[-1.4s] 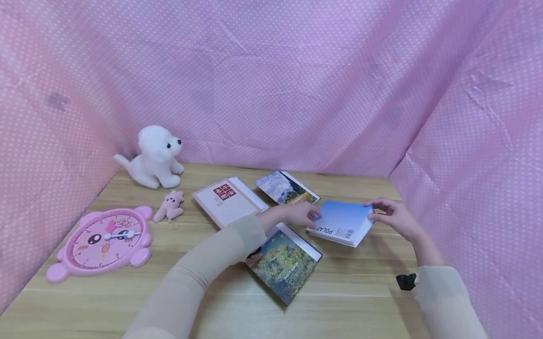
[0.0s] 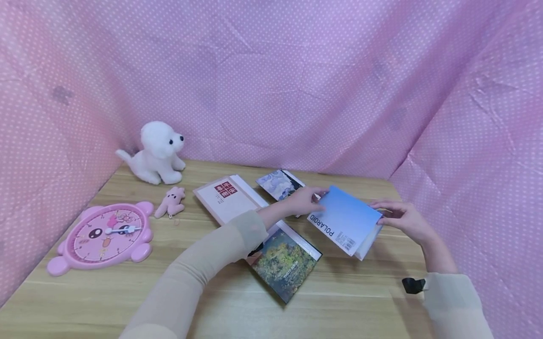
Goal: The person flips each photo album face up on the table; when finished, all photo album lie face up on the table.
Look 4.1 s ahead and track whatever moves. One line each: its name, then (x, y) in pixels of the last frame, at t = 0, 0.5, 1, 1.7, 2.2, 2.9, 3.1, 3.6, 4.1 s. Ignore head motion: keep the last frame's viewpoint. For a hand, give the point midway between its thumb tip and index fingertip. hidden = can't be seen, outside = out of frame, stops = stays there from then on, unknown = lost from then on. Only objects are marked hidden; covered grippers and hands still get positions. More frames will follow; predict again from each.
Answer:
blue and white Polaroid photo album: (346, 221) (350, 219) (351, 217) (346, 222) (343, 225) (335, 234) stops
left hand: (328, 200) (329, 195) (327, 199) (322, 206) (319, 210) (313, 216) (312, 219) (309, 230) (308, 236)
right hand: (375, 217) (375, 218) (369, 223) (362, 230) (355, 233) (348, 244) stops

